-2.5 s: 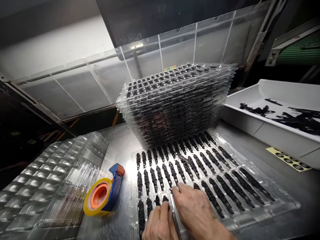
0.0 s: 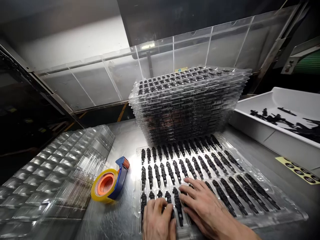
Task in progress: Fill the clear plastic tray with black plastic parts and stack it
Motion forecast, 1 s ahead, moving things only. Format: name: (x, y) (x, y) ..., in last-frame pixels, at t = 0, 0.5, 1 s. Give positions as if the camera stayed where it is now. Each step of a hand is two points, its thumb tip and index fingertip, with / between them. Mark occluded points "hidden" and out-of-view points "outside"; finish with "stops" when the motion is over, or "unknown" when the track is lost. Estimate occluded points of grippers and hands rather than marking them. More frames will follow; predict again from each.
left hand: (169, 217)/(174, 209) (141, 214)/(145, 207) (155, 213)/(159, 211)
right hand: (187, 205)/(178, 200) (169, 217)/(160, 207) (169, 209)/(157, 195)

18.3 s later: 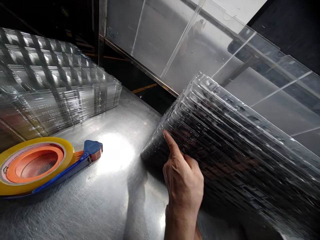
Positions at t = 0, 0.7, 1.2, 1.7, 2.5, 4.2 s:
clear plastic tray of black parts: (250, 117) (250, 117) (250, 117) (250, 117) (250, 117) (267, 118)

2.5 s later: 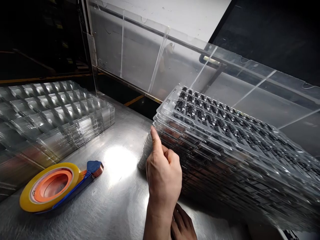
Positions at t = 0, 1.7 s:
clear plastic tray of black parts: (230, 128) (240, 122)
left hand: (170, 152)/(151, 127) (195, 74)/(188, 90)
right hand: (162, 221)/(157, 206) outside

